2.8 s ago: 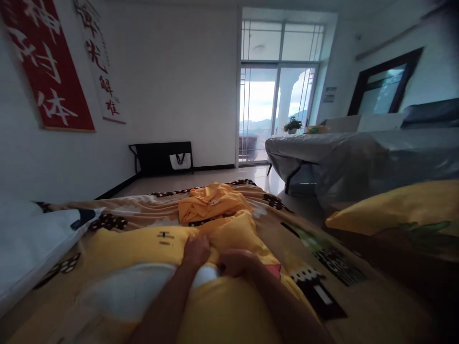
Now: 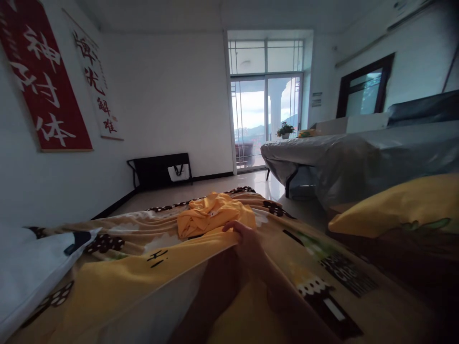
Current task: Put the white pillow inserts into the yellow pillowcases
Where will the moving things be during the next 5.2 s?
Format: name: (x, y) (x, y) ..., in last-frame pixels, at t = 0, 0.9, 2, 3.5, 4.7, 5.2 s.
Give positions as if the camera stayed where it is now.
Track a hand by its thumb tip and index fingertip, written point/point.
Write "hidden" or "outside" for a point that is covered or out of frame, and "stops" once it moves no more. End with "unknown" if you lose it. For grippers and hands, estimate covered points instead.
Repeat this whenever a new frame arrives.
left hand: (244, 270)/(241, 253) (234, 259)/(232, 245) (233, 257)/(228, 246) (246, 269)/(248, 250) (245, 279)/(252, 276) (236, 282)/(239, 286)
right hand: (236, 245)/(223, 233) (237, 244)/(231, 237) (243, 238)/(233, 226) (241, 241)/(228, 233) (233, 241)/(229, 245) (232, 235)/(224, 235)

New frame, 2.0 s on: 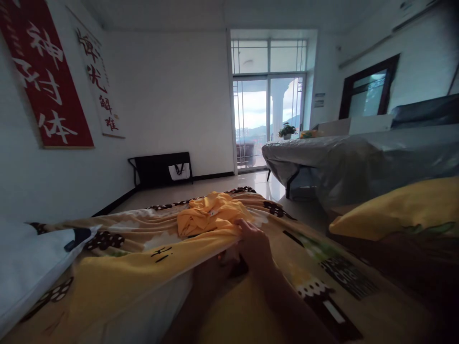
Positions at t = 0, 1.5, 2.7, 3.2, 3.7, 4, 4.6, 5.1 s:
left hand: (233, 257)/(227, 245) (246, 270)/(248, 250) (244, 280)/(251, 276) (235, 282)/(238, 286) (234, 270)/(242, 250) (240, 270)/(243, 250) (238, 274)/(243, 258) (243, 277)/(248, 259)
right hand: (242, 238)/(233, 226) (240, 241)/(228, 233) (233, 241)/(229, 245) (232, 234)/(224, 235) (227, 237)/(220, 241) (233, 240)/(222, 241) (229, 239)/(221, 238) (229, 237)/(219, 237)

